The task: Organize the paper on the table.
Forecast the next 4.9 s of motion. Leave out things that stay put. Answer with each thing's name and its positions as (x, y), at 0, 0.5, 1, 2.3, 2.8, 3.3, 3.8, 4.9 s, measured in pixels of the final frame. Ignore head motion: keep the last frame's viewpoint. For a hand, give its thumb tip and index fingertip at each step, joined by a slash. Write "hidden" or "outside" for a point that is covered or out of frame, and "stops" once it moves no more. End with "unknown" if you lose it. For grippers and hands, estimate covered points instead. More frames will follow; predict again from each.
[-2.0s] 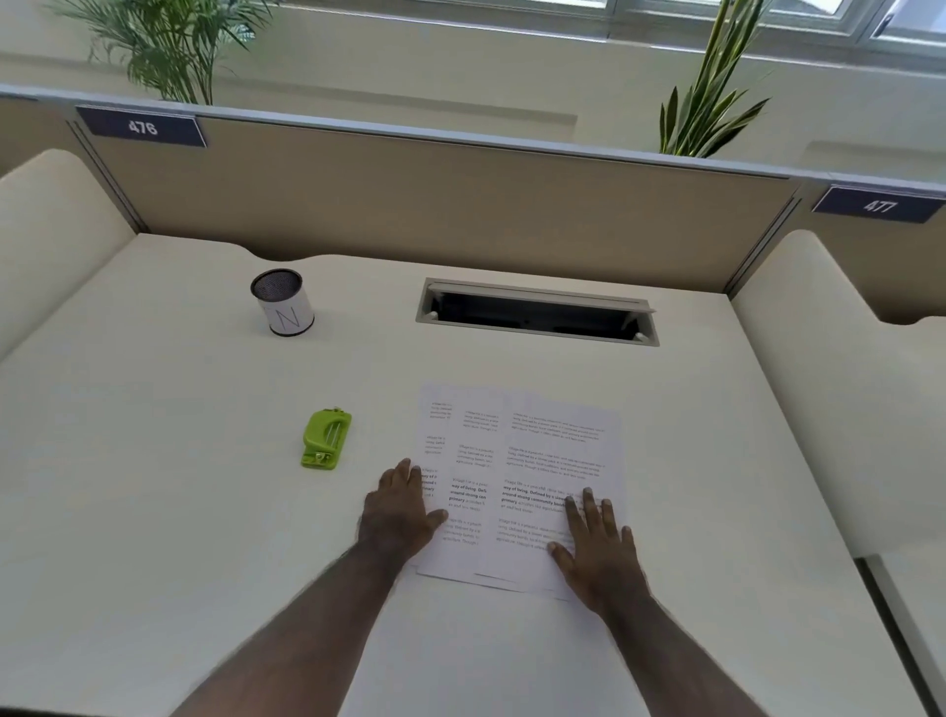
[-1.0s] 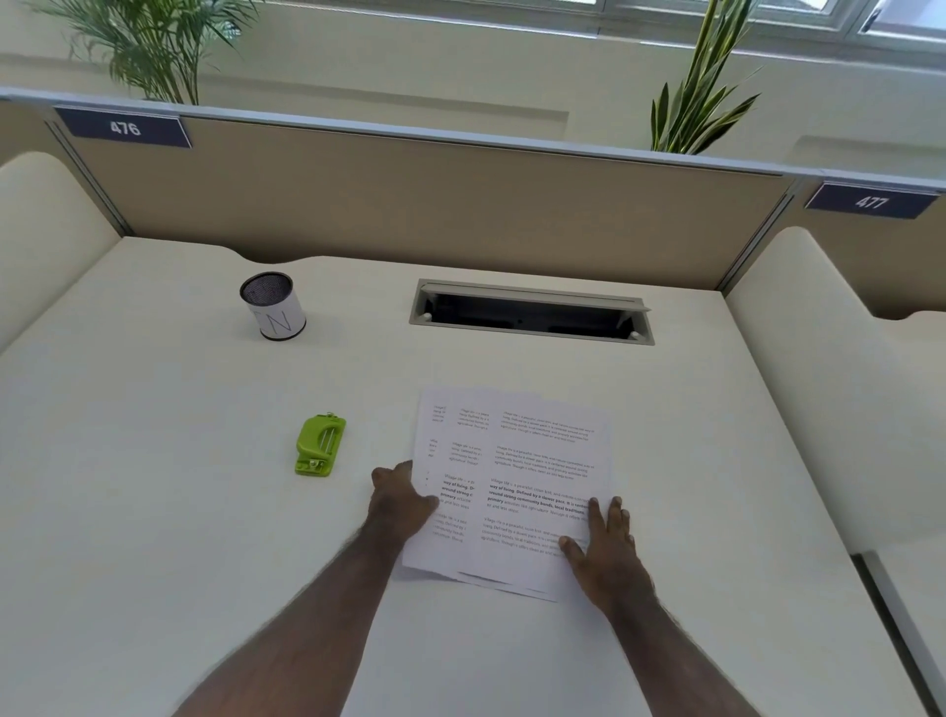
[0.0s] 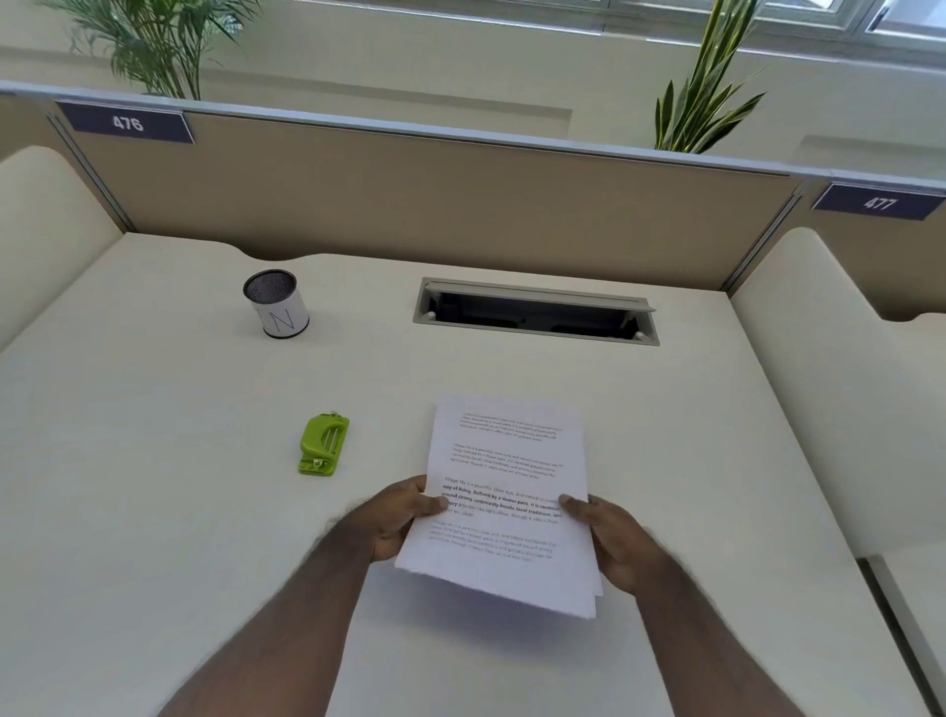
stack of printed white paper: (504, 500) (505, 437) (508, 430) (508, 433) (494, 457) (472, 435) (532, 428) (475, 373)
left hand: (449, 510)/(461, 493) (461, 438)/(466, 415) (465, 430)/(469, 407) (407, 404)/(420, 396) (413, 442)/(418, 421) (413, 434)/(416, 419) (430, 425)/(451, 424) (436, 397)/(437, 385)
right hand: (558, 503)/(549, 498) (549, 465)/(542, 451) (538, 452)/(541, 425) (566, 477)/(562, 460) (562, 476)/(560, 461) (566, 464)/(596, 451) (564, 455)/(563, 434) (542, 452)/(559, 452)

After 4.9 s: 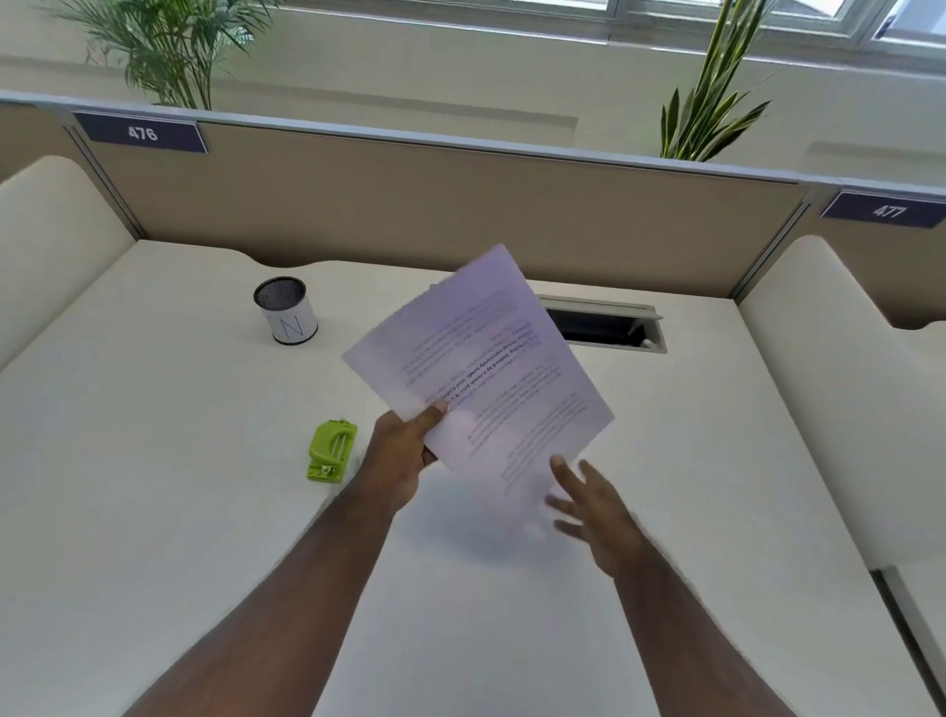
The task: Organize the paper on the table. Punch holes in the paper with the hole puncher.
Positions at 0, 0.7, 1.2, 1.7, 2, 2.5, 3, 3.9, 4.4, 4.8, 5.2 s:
stack of printed white paper: (485, 381) (497, 434) (501, 451) (471, 443) (491, 456) (484, 480) (481, 481) stops
green hole puncher: (331, 451) (331, 451) (331, 451) (331, 451) (331, 451) (330, 447) (367, 453) (403, 458) stops
left hand: (446, 405)/(446, 393) (409, 424)/(413, 413) (408, 449)/(411, 438) (439, 500)/(436, 484) (422, 493)/(427, 500) (323, 444)/(319, 445) (364, 453)/(366, 456) (408, 459)/(405, 457) stops
right hand: (551, 461)/(567, 461) (568, 469)/(567, 450) (571, 476)/(572, 463) (505, 468)/(503, 461) (534, 485)/(528, 470) (529, 504)/(522, 492) (525, 508)/(519, 494) stops

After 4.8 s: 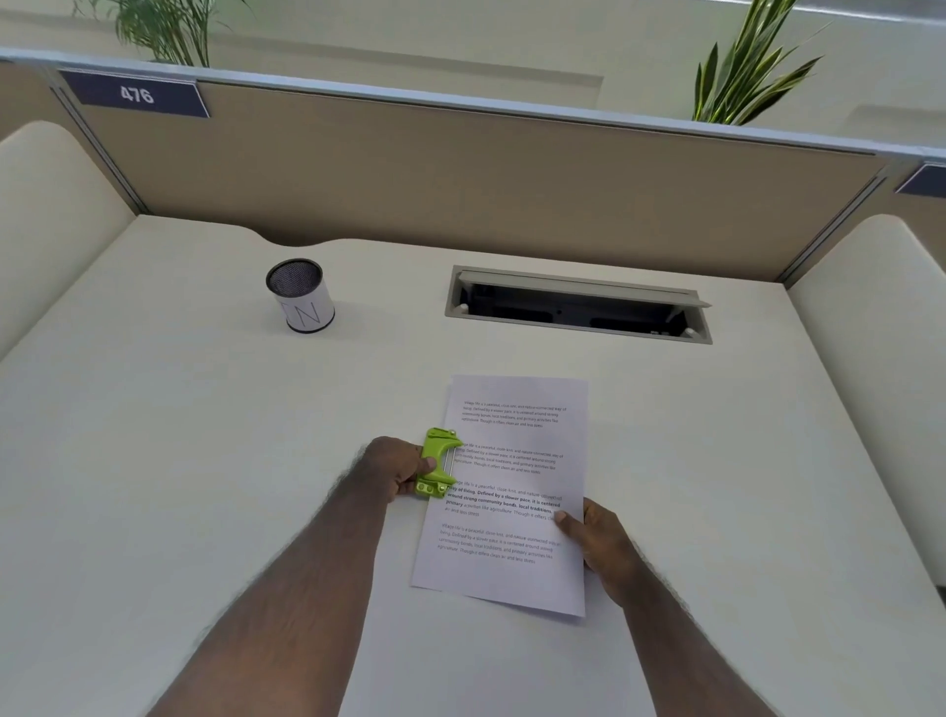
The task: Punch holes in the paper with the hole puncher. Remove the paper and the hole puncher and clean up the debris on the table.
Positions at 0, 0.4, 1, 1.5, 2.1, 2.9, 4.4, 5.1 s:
stack of printed white paper: (506, 489) (511, 489) (540, 488) (540, 490) (575, 468) (652, 447) (676, 444) (676, 444)
green hole puncher: (436, 463) (438, 462) (362, 439) (355, 450) stops
left hand: (436, 468)/(435, 464) (440, 467)/(436, 464) (357, 439)/(352, 436) (347, 446)/(340, 448) (514, 468)/(515, 452) (613, 459)/(619, 444) (401, 475)/(397, 459) (411, 459)/(406, 467)
right hand: (557, 516)/(548, 504) (561, 515)/(554, 503) (593, 521)/(582, 506) (592, 522)/(584, 506) (640, 510)/(628, 490) (738, 469)/(738, 455) (528, 463)/(518, 446) (456, 437)/(444, 422)

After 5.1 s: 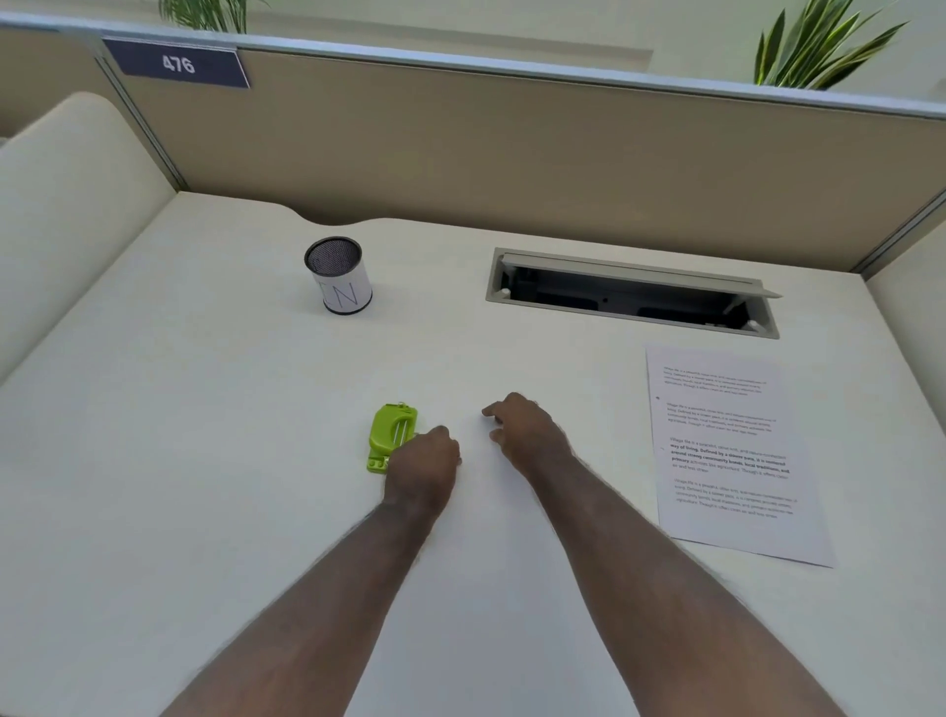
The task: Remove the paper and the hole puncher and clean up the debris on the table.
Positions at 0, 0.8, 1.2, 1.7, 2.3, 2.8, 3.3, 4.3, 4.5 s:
left hand: (451, 450)/(445, 458) (430, 490)/(440, 485) (429, 490)/(442, 481) (450, 433)/(446, 442) (333, 286)/(336, 296) (315, 252)/(325, 255) (305, 241)/(321, 236) (337, 435)/(330, 408) (337, 434)/(330, 408)
right hand: (498, 429)/(485, 413) (500, 411)/(498, 421) (505, 408)/(504, 419) (516, 397)/(520, 418) (416, 309)/(421, 332) (349, 255)/(346, 268) (343, 252)/(333, 254) (508, 440)/(504, 422) (497, 437)/(496, 428)

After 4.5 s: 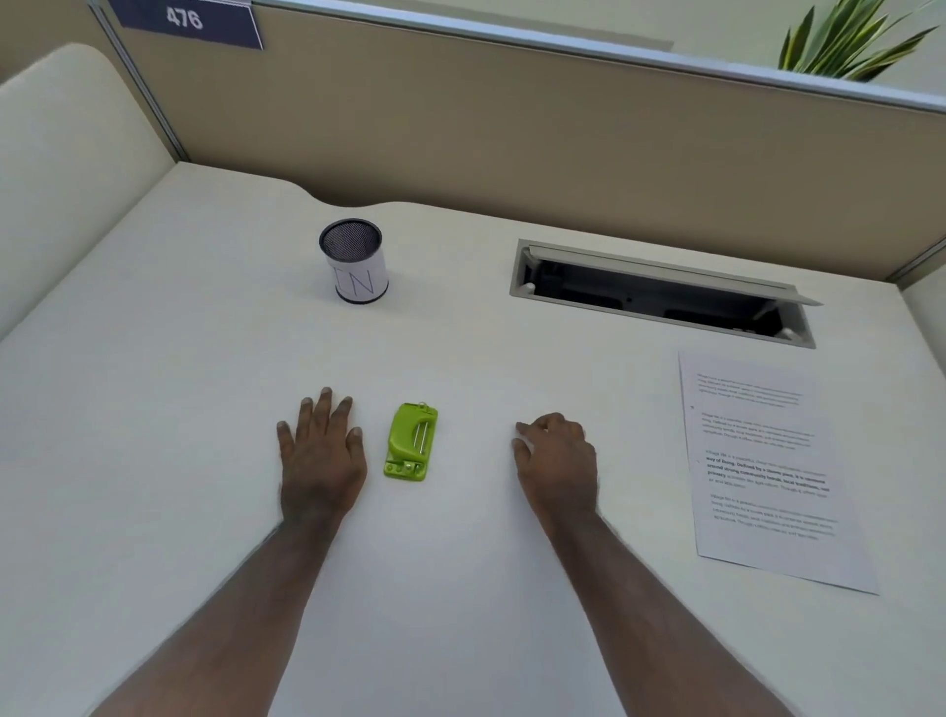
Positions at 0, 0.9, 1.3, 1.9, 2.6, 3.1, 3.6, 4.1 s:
right hand: (524, 442)/(520, 432) (532, 441)/(524, 439) (571, 413)/(584, 429) (525, 419)/(509, 416) (516, 410)/(515, 416) (521, 407)/(525, 415) (553, 358)/(546, 370) (423, 242)/(420, 258)

